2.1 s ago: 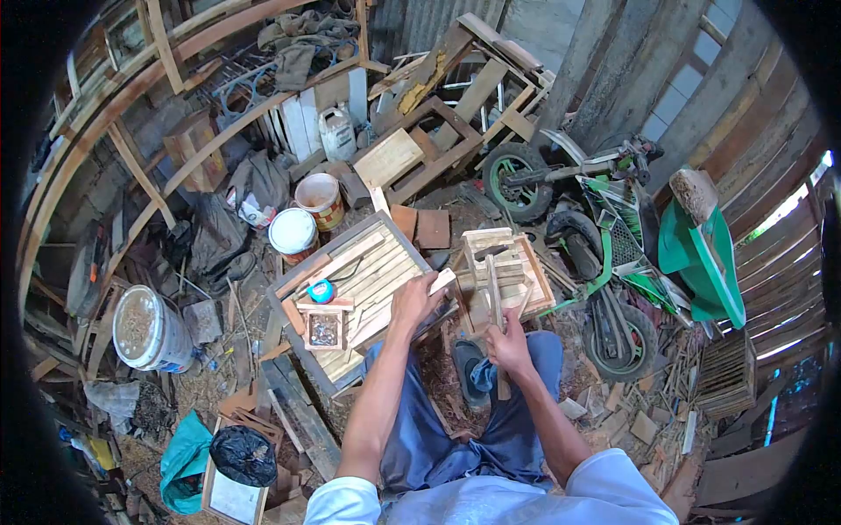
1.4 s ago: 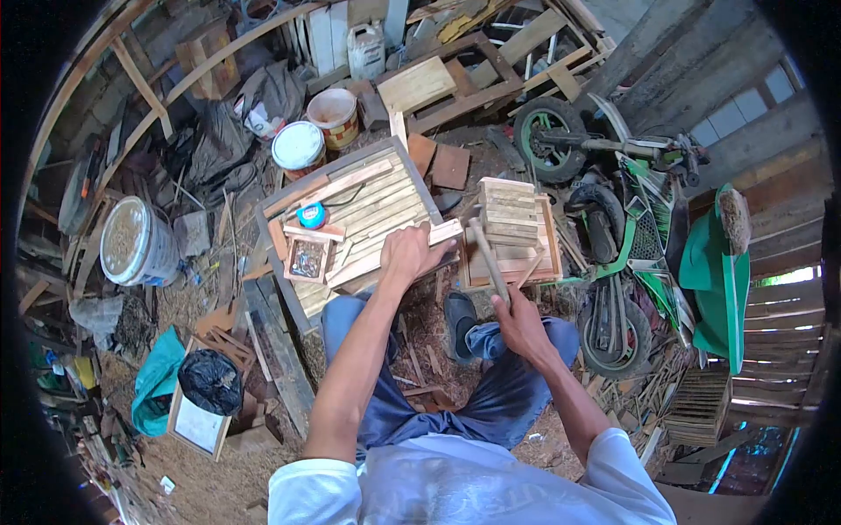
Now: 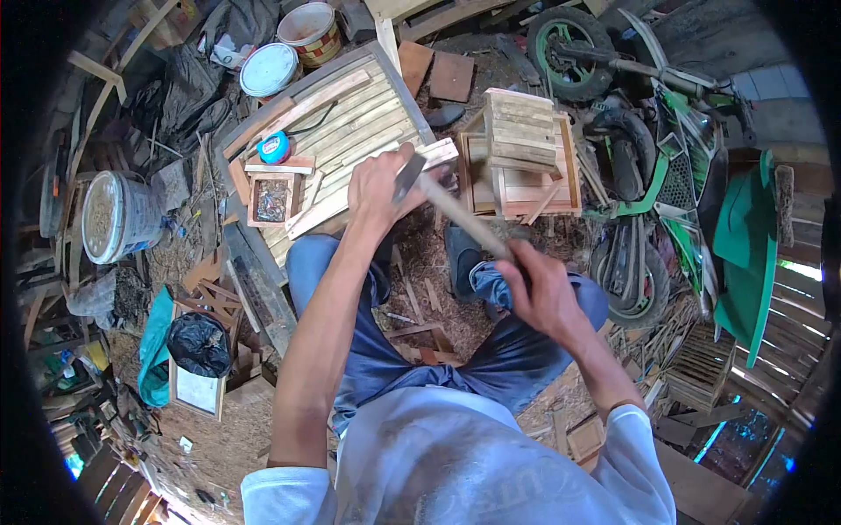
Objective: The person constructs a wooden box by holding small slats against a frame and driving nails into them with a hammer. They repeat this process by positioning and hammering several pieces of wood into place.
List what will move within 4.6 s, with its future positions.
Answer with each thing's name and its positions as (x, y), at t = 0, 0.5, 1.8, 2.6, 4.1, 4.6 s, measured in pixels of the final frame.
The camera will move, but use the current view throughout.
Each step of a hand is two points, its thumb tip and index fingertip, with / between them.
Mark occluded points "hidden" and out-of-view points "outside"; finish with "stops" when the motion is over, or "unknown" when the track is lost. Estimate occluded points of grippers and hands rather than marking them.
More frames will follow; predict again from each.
hammer with wooden handle: (457, 214) (471, 195) (475, 207) (506, 200) (512, 156) (494, 182)
right hand: (504, 260)/(509, 252) (511, 249)/(517, 236) (500, 252)/(507, 242) (482, 236)/(477, 236) (520, 234)/(529, 243) (515, 238)/(526, 242)

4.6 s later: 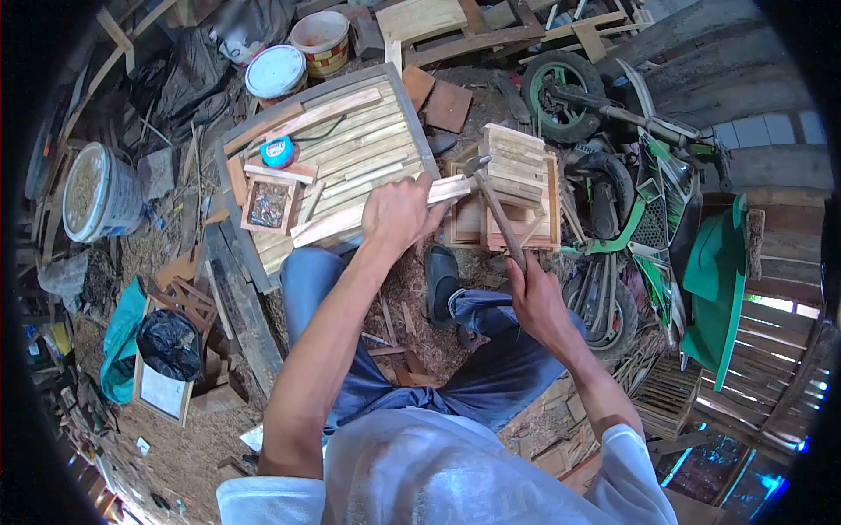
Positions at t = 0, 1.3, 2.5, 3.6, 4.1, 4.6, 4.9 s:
hammer with wooden handle: (498, 214) (504, 212) (511, 208) (505, 201) (444, 225) (508, 235) (517, 241)
right hand: (513, 266)/(521, 270) (506, 271)/(513, 271) (517, 272)/(520, 273) (517, 264)/(521, 265) (472, 291)/(483, 285) (507, 297)/(508, 278) (514, 302)/(522, 285)

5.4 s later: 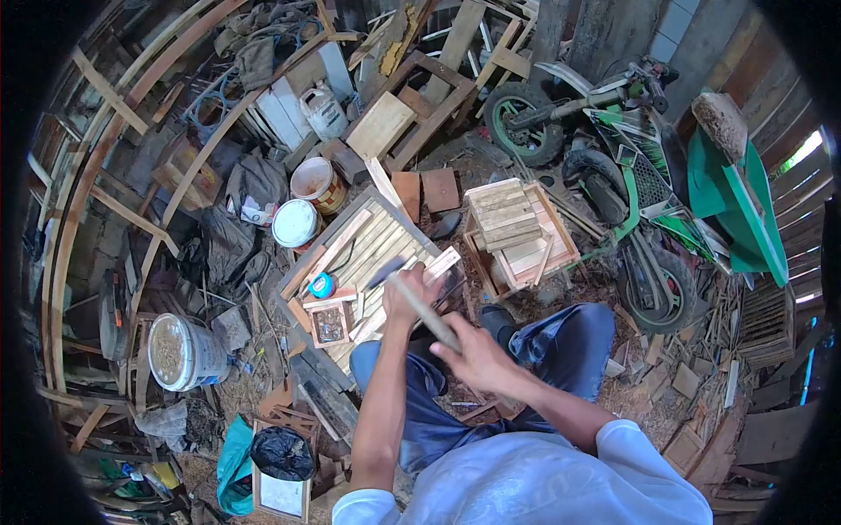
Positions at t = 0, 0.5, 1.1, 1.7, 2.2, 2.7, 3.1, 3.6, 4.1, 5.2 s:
hammer with wooden handle: (423, 311) (474, 284) (465, 294) (421, 307) (434, 308) (449, 293) (425, 319) (452, 299) (451, 302) (480, 266)
right hand: (439, 345)/(449, 325) (470, 316)/(479, 302) (465, 323)/(473, 312) (444, 339)/(449, 327) (448, 338)/(456, 333) (457, 322)/(465, 310) (439, 352)/(444, 339) (452, 329)/(460, 319) (455, 336)/(461, 327) (487, 307)/(481, 309)

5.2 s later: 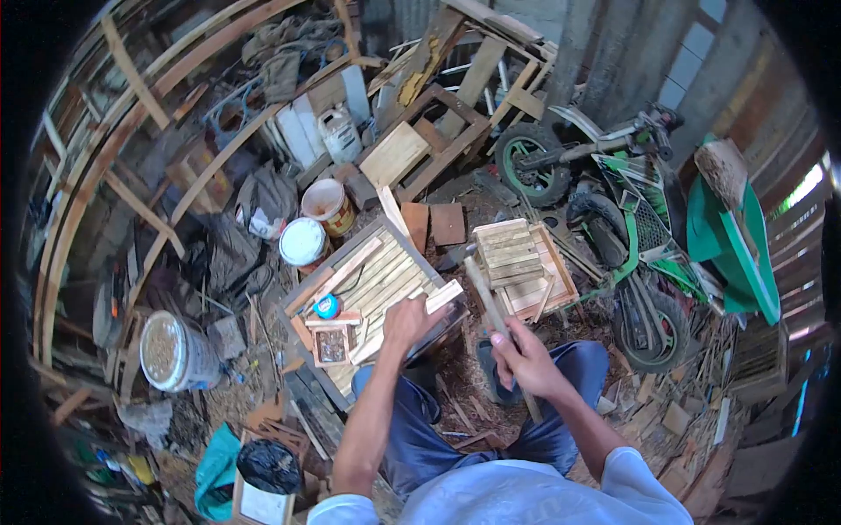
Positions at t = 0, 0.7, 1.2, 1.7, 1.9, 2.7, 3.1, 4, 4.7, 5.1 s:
hammer with wooden handle: (489, 302) (483, 270) (478, 271) (483, 284) (487, 263) (485, 305) (484, 310) (491, 303) (493, 301) (500, 308)
right hand: (494, 340)/(487, 342) (502, 270)/(494, 259) (500, 270)/(495, 259) (508, 290)/(505, 278) (512, 288)/(513, 278) (504, 336)/(511, 333) (510, 339)/(514, 335) (507, 346)/(510, 342) (498, 348)/(500, 338) (498, 348)/(503, 344)

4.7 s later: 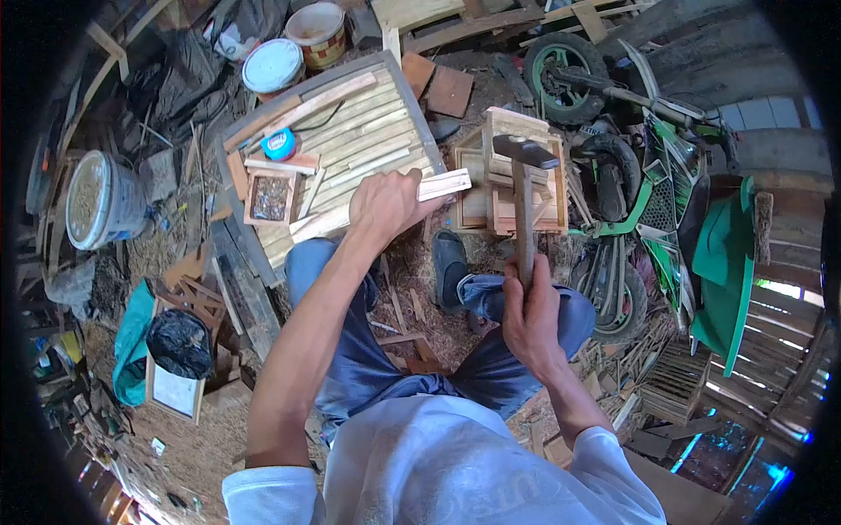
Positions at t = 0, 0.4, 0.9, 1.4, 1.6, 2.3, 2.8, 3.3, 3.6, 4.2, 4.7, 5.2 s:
hammer with wooden handle: (523, 210) (522, 220) (464, 240) (465, 225) (453, 234) (561, 213) (493, 212) (539, 213) (521, 205) (498, 211) (565, 231) (496, 218)
right hand: (507, 275)/(515, 262) (501, 271)/(508, 268) (488, 287)/(493, 278) (479, 264)/(487, 261) (480, 275)/(483, 271) (524, 265)/(528, 269) (503, 261)/(510, 264) (514, 262)/(521, 267) (510, 261)/(519, 267) (502, 257)/(511, 263) (518, 264)/(524, 272) (504, 262)/(510, 266)

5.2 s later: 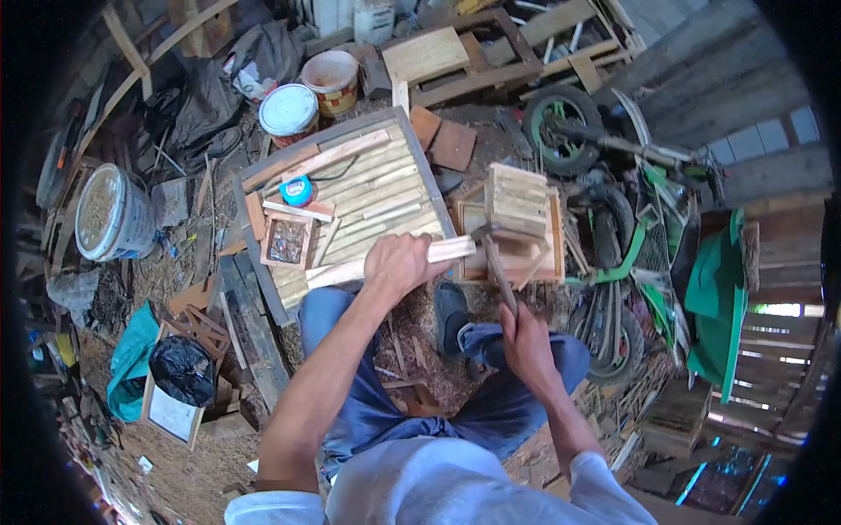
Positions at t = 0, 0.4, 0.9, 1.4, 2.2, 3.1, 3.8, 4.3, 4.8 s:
hammer with wooden handle: (498, 270) (487, 278) (532, 262) (526, 254) (569, 248) (510, 261) (522, 262) (564, 270) (526, 270)
left hand: (452, 261)/(421, 250) (452, 263)/(421, 249) (450, 254)/(419, 242) (450, 252)/(416, 243) (449, 255)/(418, 246) (451, 266)/(417, 253) (447, 268)/(420, 255) (452, 270)/(422, 255) (452, 277)/(426, 257)
right hand: (505, 310)/(511, 314) (495, 323)/(504, 328) (534, 310)/(533, 329) (523, 304)/(527, 310) (526, 305)/(527, 306) (514, 312)/(521, 318) (524, 309)/(525, 315) (532, 319)/(534, 324) (524, 313)/(523, 324)

